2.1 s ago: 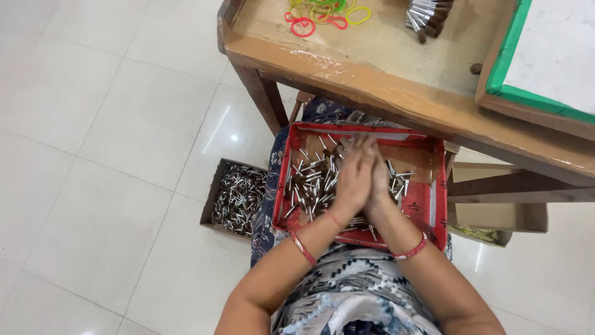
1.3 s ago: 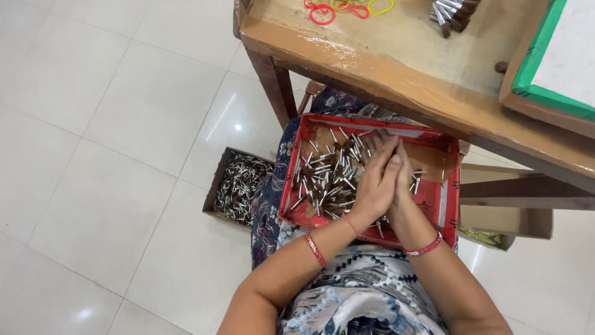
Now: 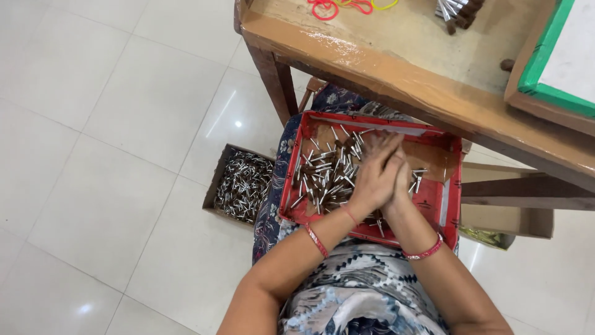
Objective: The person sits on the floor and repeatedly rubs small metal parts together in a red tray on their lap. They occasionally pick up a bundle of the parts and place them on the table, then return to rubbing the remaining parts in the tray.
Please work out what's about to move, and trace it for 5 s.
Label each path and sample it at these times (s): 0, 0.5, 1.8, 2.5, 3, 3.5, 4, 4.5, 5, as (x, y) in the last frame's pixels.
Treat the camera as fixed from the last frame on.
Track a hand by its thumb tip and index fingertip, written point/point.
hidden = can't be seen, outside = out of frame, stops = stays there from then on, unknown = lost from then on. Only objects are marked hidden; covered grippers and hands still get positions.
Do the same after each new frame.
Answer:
left hand: (380, 137)/(382, 120) (384, 136)/(384, 118) (378, 136)/(379, 118) (385, 142)/(385, 120) (387, 146)/(387, 127) (389, 154)/(395, 134) (389, 157)/(396, 136) (389, 153)/(393, 136) (389, 152)/(395, 135)
right hand: (402, 151)/(386, 131) (400, 151)/(387, 132) (396, 147)/(384, 130) (394, 148)/(383, 129) (396, 145)/(376, 125) (390, 153)/(375, 132) (415, 147)/(378, 129) (416, 145)/(378, 127) (420, 140)/(382, 128)

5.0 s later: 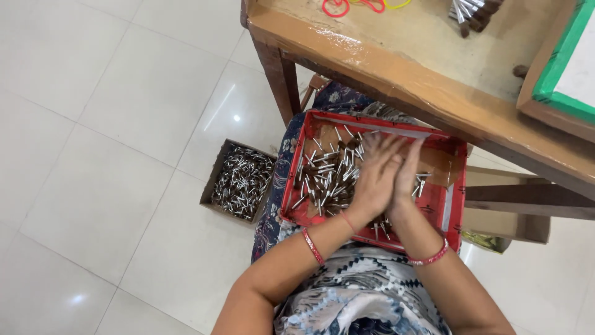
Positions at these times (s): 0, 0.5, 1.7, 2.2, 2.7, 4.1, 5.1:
first bundle of small brush heads with metal ferrules: hidden (388, 176) (370, 175) (379, 183) hidden hidden hidden
second bundle of small brush heads with metal ferrules: (470, 17) (470, 17) (470, 17) (470, 17) (470, 17) outside (403, 155)
left hand: (391, 153)/(397, 137) (381, 145)/(384, 127) (355, 155)/(368, 112) (385, 164)/(401, 140) (347, 129)/(361, 111) (352, 144)/(361, 141) (415, 141)/(411, 100)
right hand: (422, 142)/(385, 128) (416, 139)/(383, 131) (424, 173)/(373, 144) (407, 157)/(381, 141) (368, 139)/(365, 120) outside (402, 134)/(389, 130)

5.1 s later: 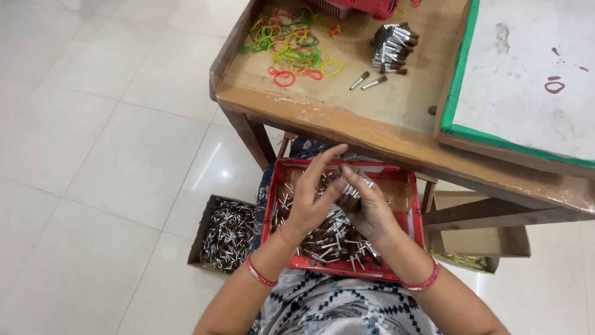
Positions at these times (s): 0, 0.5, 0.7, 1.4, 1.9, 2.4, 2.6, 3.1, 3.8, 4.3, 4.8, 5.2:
second bundle of small brush heads with metal ferrules: (354, 191) (331, 190) (333, 189) hidden hidden hidden hidden hidden hidden hidden hidden (337, 193)
left hand: (346, 179)/(342, 146) (304, 161)/(322, 152) (336, 170)/(334, 153) (336, 175)/(335, 156) (328, 169)/(329, 152) (323, 168)/(321, 151) (332, 177)/(331, 159) (330, 176)/(330, 159) (343, 180)/(344, 166) (348, 180)/(348, 167) (351, 180)/(352, 164) (330, 166)/(329, 153)
right hand: (349, 173)/(340, 170) (346, 176)/(327, 172) (347, 180)/(326, 171) (341, 176)/(328, 166) (340, 176)/(326, 165) (337, 176)/(325, 167) (332, 176)/(322, 167) (337, 176)/(323, 167) (340, 173)/(326, 164) (345, 170)/(330, 161) (350, 167)/(335, 159) (345, 169)/(330, 165)

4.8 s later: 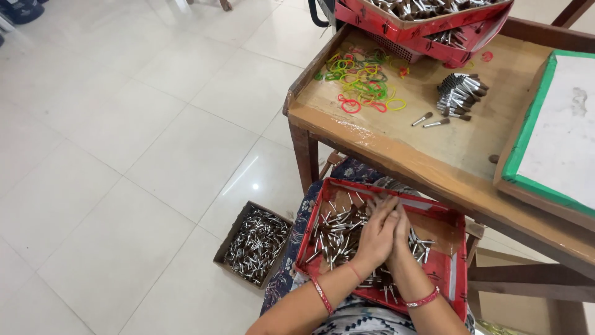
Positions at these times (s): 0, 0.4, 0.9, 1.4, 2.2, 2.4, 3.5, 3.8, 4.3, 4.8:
left hand: (394, 215)/(397, 200) (376, 196)/(376, 185) (376, 198)/(376, 184) (373, 195)/(374, 182) (378, 200)/(381, 189) (377, 197)/(379, 187) (360, 194)/(366, 185) (366, 237)/(360, 225) (362, 234)/(360, 230) (368, 236)/(359, 227)
right hand: (393, 203)/(378, 192) (388, 205)/(371, 197) (386, 204)/(368, 198) (386, 205)/(370, 197) (388, 209)/(373, 205) (387, 207)/(371, 200) (399, 210)/(382, 194) (398, 208)/(382, 196) (403, 212)/(383, 202) (399, 209)/(378, 206)

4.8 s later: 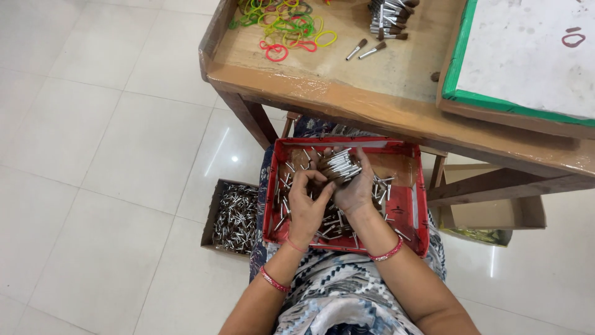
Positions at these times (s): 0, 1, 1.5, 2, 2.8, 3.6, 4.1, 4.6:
second bundle of small brush heads with metal ferrules: (340, 167) (330, 173) hidden hidden (341, 170) (343, 171) (341, 172) (346, 175)
left hand: (332, 185)/(321, 179) (298, 151)/(311, 135) (341, 156)/(342, 138) (347, 148)/(343, 130) (336, 142)/(339, 128) (331, 140)/(329, 125) (327, 141)/(326, 127) (336, 141)/(333, 127)
right hand: (359, 148)/(337, 150) (349, 153)/(329, 152) (348, 155)/(331, 142) (349, 146)/(334, 136) (349, 147)/(336, 138) (349, 148)/(334, 142) stops

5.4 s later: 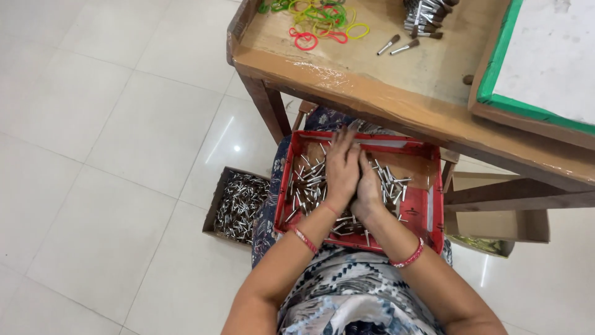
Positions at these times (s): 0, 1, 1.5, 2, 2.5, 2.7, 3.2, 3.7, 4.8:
left hand: (356, 144)/(355, 129) (355, 141)/(354, 125) (355, 144)/(353, 128) (362, 146)/(361, 130) (362, 149)/(360, 133) (377, 158)/(377, 141) (385, 166)/(384, 149) (385, 164)/(387, 147) (376, 159)/(376, 141)
right hand: (370, 154)/(355, 149) (370, 153)/(354, 146) (373, 153)/(356, 146) (375, 153)/(360, 142) (373, 155)/(356, 146) (379, 157)/(363, 147) (381, 153)/(363, 143) (382, 151)/(366, 142) (379, 157)/(365, 144)

